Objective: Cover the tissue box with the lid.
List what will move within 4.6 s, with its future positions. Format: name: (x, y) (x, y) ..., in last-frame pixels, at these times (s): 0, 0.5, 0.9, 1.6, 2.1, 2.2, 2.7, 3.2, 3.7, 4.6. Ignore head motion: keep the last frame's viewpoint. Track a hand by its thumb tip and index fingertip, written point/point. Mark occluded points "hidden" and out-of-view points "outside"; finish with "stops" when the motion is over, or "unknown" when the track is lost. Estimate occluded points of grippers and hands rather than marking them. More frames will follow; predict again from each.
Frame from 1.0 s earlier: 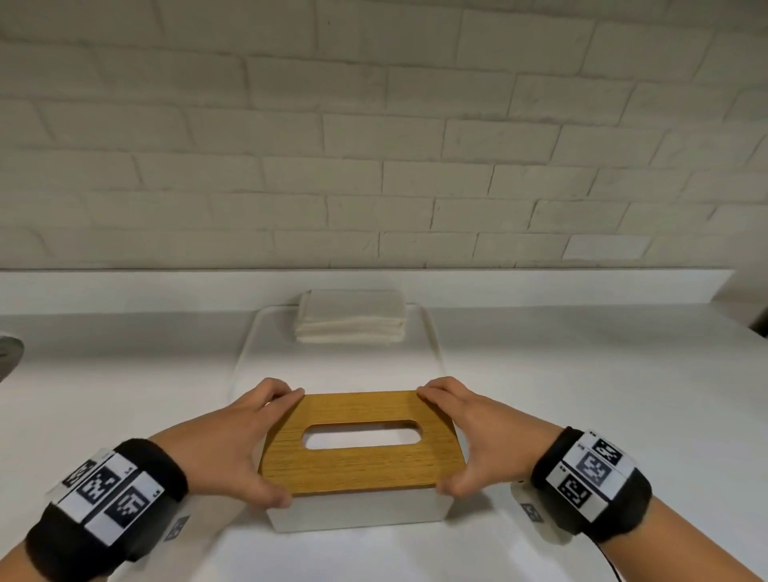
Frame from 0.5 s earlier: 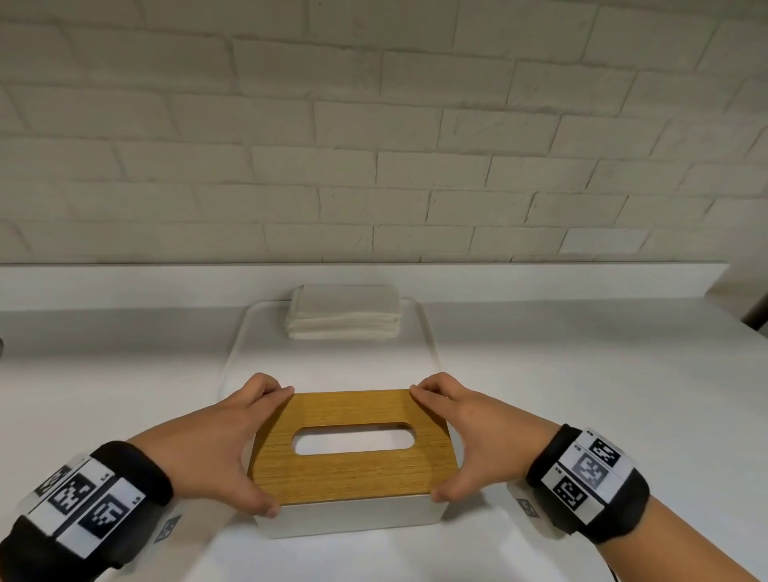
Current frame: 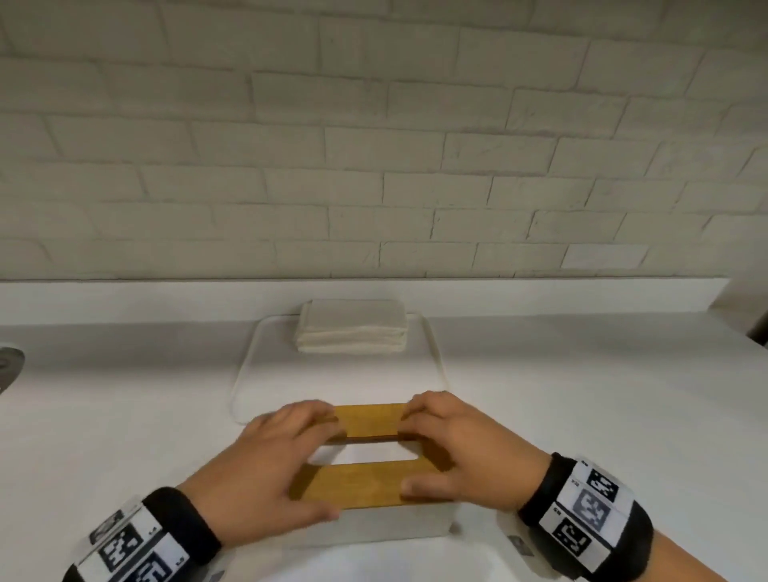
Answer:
left hand: (341, 511)/(352, 421) (359, 470)/(340, 502) (353, 468)/(345, 499) (357, 458)/(347, 489) (357, 468)/(347, 499) (360, 473)/(349, 500) (359, 487)/(345, 514) (362, 479)/(350, 506) (345, 465)/(361, 470) (331, 441)/(340, 437)
right hand: (405, 488)/(395, 428) (364, 470)/(385, 508) (350, 453)/(379, 491) (356, 457)/(365, 463) (346, 449)/(368, 494) (353, 448)/(369, 496) (361, 443)/(367, 479) (377, 444)/(381, 468) (369, 453)/(361, 433) (407, 443)/(409, 441)

